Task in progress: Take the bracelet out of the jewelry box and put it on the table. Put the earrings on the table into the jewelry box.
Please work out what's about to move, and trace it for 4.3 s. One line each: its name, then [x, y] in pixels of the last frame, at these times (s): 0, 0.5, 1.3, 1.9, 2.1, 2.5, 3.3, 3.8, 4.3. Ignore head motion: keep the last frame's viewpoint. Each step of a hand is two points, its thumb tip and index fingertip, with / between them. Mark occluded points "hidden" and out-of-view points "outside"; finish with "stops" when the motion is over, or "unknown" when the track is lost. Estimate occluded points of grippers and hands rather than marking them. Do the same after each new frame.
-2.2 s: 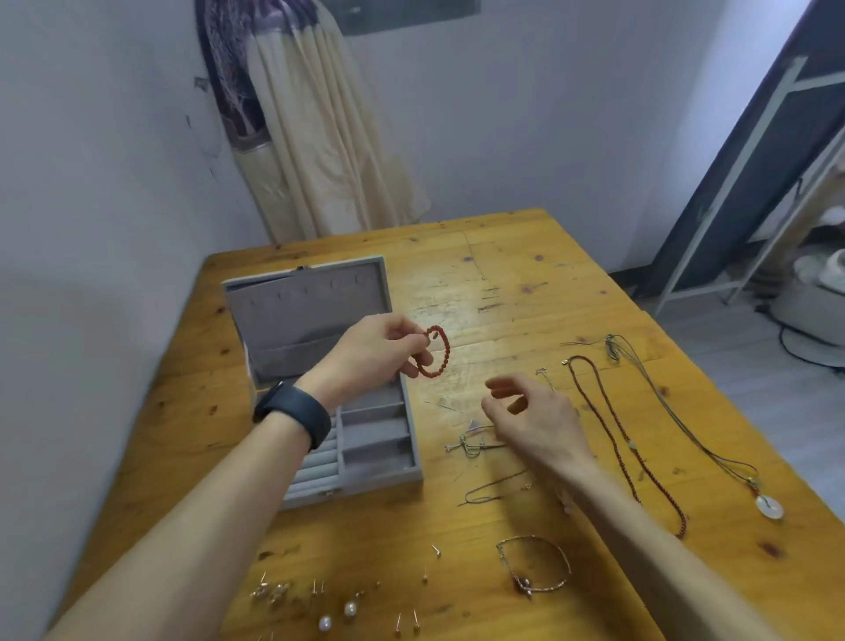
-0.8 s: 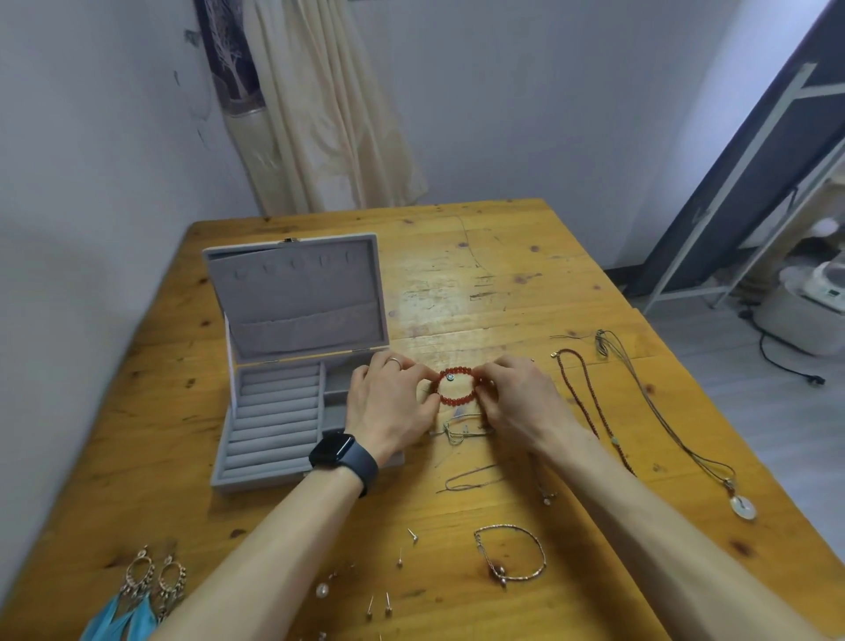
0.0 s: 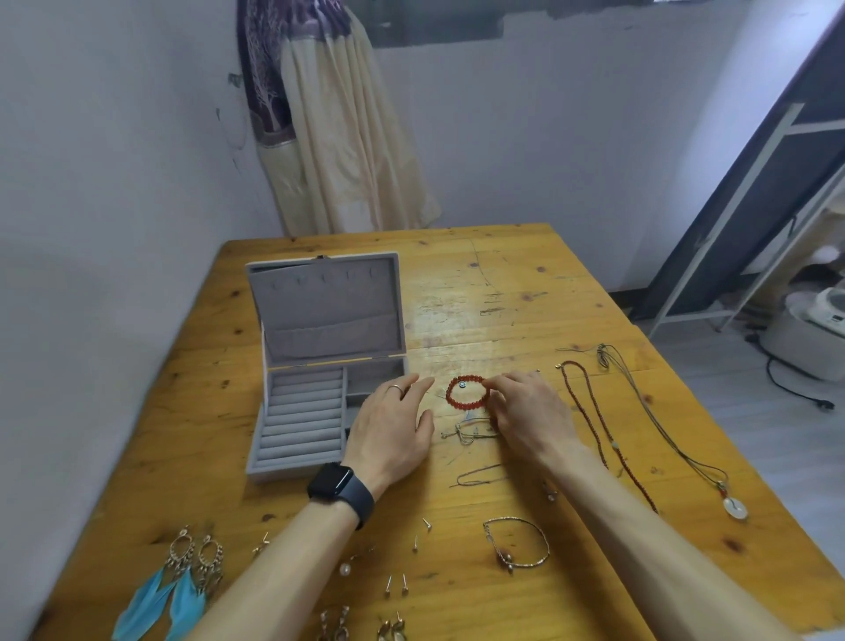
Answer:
blue feather earring: [157, 587] [157, 587] [157, 587] [169, 604] [159, 577] [175, 541] [256, 353] hidden hidden
blue feather earring: [195, 591] [195, 591] [195, 591] [196, 585] [191, 569] [222, 512] [290, 336] [292, 297] [277, 304]
left hand: [431, 405]/[430, 368] [361, 488]/[365, 451] [148, 552]/[147, 526] [182, 518]/[188, 514] [153, 505]/[158, 503] [199, 465]/[211, 448] [259, 296]/[240, 268] [291, 328]/[294, 310] [279, 334]/[294, 321]
right hand: [490, 391]/[485, 376] [448, 524]/[440, 496] [208, 558]/[220, 530] [191, 516]/[205, 514] [181, 512]/[186, 517] [208, 462]/[204, 470] [297, 300]/[293, 302] [305, 254]/[302, 259] [301, 265]/[296, 270]

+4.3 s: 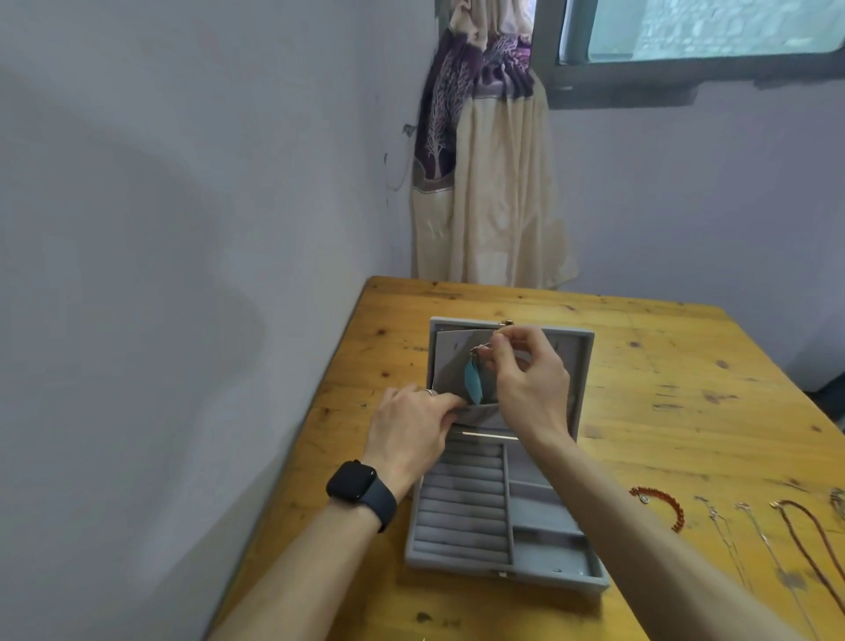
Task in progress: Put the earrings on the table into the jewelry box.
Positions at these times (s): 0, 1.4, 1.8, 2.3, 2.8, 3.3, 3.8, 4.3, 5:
blue feather earring: hidden [435, 406] [435, 407] [436, 407] [432, 405] [438, 400] [463, 374] [460, 380] [467, 370]
blue feather earring: [474, 374] [459, 378] [452, 382] [454, 381] [447, 407] [447, 405] [479, 384] [478, 383] [479, 372]
left hand: [454, 400]/[466, 386] [450, 347]/[433, 333] [449, 349]/[431, 333] [448, 349]/[432, 331] [441, 351]/[433, 331] [449, 347]/[445, 347] [482, 318]/[480, 322] [469, 319]/[466, 322] [461, 409]/[459, 388]
right hand: [499, 334]/[495, 339] [462, 334]/[461, 346] [463, 353]/[459, 361] [465, 349]/[464, 357] [455, 368]/[458, 371] [473, 366]/[469, 372] [474, 338]/[473, 335] [475, 334]/[472, 333] [486, 339]/[484, 339]

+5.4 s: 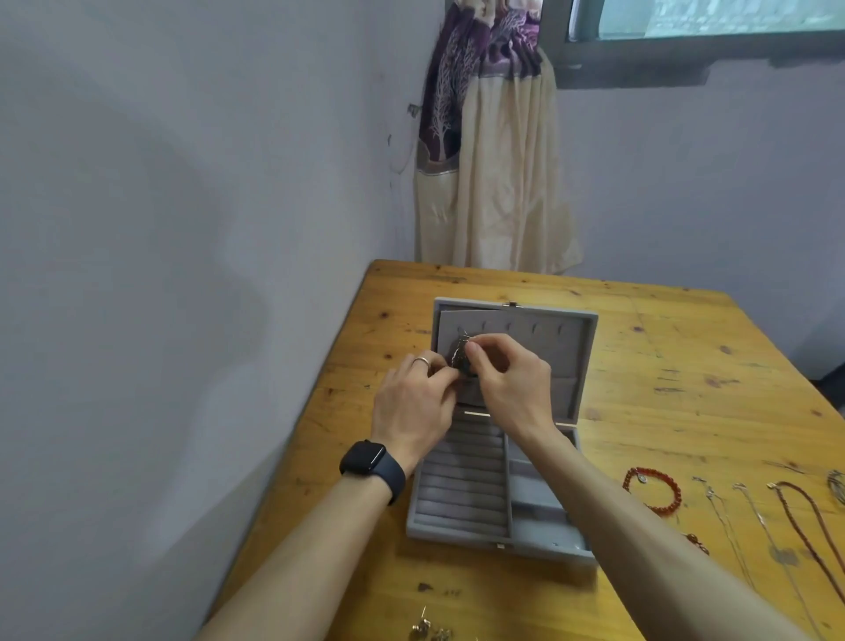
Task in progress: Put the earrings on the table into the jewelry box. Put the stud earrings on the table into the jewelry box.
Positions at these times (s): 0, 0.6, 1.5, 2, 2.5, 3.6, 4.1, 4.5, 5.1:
ornate gold stud earring: [420, 625] [420, 625] [420, 625] [420, 625] [420, 625] [420, 625] [416, 602] [404, 508] [446, 444]
ornate gold stud earring: [441, 633] [441, 633] [441, 633] [441, 633] [441, 633] [441, 633] [452, 610] [512, 529] [516, 451]
left hand: [449, 385]/[454, 376] [457, 320]/[437, 291] [458, 330]/[434, 295] [456, 352]/[435, 312] [455, 363]/[433, 323] [416, 622]/[422, 585] [410, 605]/[415, 599] [398, 513]/[406, 496] [451, 447]/[448, 433]
right hand: [470, 345]/[467, 345] [470, 327]/[467, 335] [473, 364]/[479, 359] [471, 371]/[470, 365] [473, 394]/[468, 371] outside/[444, 616] [451, 632]/[448, 615] [520, 536]/[507, 517] [513, 456]/[518, 437]

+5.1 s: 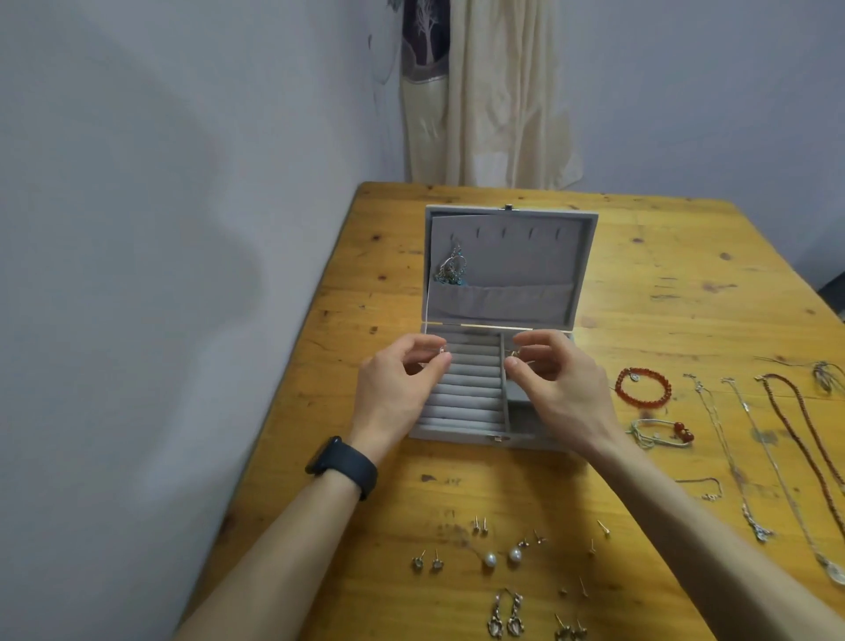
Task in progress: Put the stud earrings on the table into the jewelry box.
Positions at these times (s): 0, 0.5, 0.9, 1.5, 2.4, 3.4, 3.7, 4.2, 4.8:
ornate gold stud earring: [444, 350] [468, 341] [473, 343] [478, 342] [490, 344] hidden hidden hidden hidden
ornate gold stud earring: [512, 354] [506, 341] [500, 338] [492, 343] [499, 344] [491, 334] hidden hidden hidden
left hand: [448, 352]/[445, 340] [465, 341]/[465, 332] [470, 343]/[466, 338] [478, 342]/[474, 335] [484, 334]/[483, 329] [463, 355]/[464, 345] stops
right hand: [509, 357]/[514, 340] [508, 344]/[505, 326] [505, 343]/[501, 329] [498, 344]/[495, 334] [498, 353]/[502, 336] [496, 336]/[497, 336] [494, 338]/[495, 340] [496, 333]/[501, 341] [496, 340]/[496, 346]

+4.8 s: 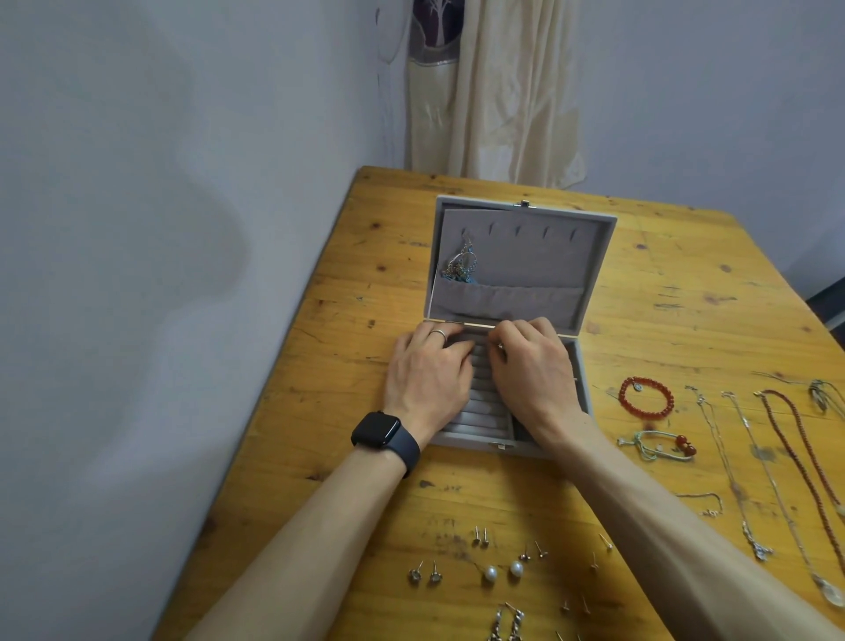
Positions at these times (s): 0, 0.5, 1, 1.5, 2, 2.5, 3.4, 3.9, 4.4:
silver drop earring: [496, 628] [496, 628] [496, 628] [496, 628] [496, 628] [498, 626] [466, 448] [454, 356] [452, 348]
silver drop earring: [518, 625] [518, 625] [518, 625] [518, 625] [518, 625] [509, 617] [537, 446] [480, 359] [471, 348]
left hand: [465, 355]/[467, 348] [478, 342]/[474, 329] [496, 336]/[484, 328] [483, 373]/[481, 357] [508, 599]/[500, 587] [514, 605]/[499, 590] [467, 451]/[475, 429] [457, 347]/[456, 340] [448, 332]/[449, 326]
right hand: [501, 342]/[500, 348] [515, 358]/[518, 349] [509, 360]/[503, 342] [548, 421]/[545, 392] [545, 640]/[543, 618] [515, 613]/[524, 605] [553, 446]/[548, 442] [489, 349]/[490, 352] [480, 329]/[486, 337]

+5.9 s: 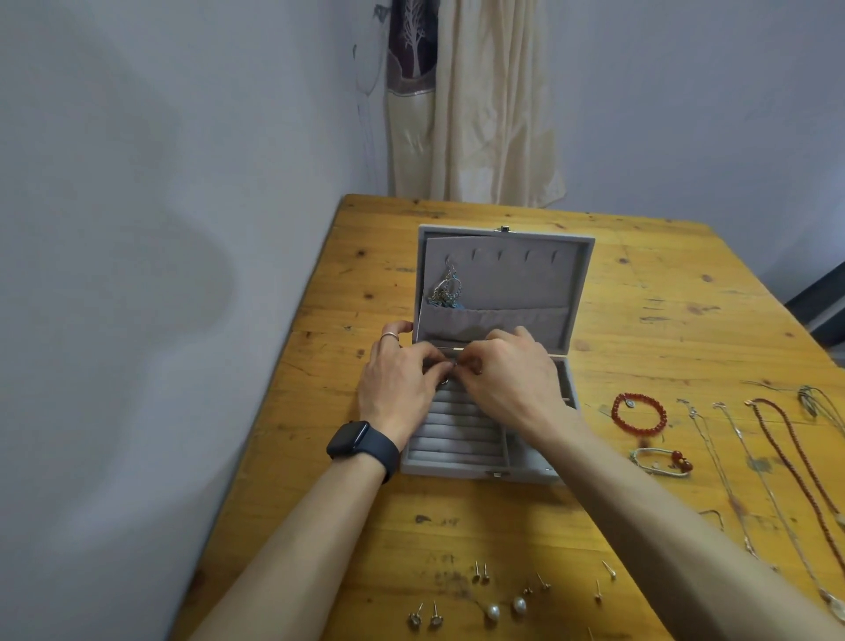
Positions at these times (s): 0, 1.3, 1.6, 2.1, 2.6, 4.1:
silver drop earring: [456, 371] [513, 349] [506, 352] [462, 374] [456, 378] [456, 378]
right hand: [453, 355]/[456, 352] [518, 333]/[516, 339] [510, 338]/[508, 344] [471, 351]/[475, 355] [480, 351]/[480, 351] [482, 366]/[472, 356]

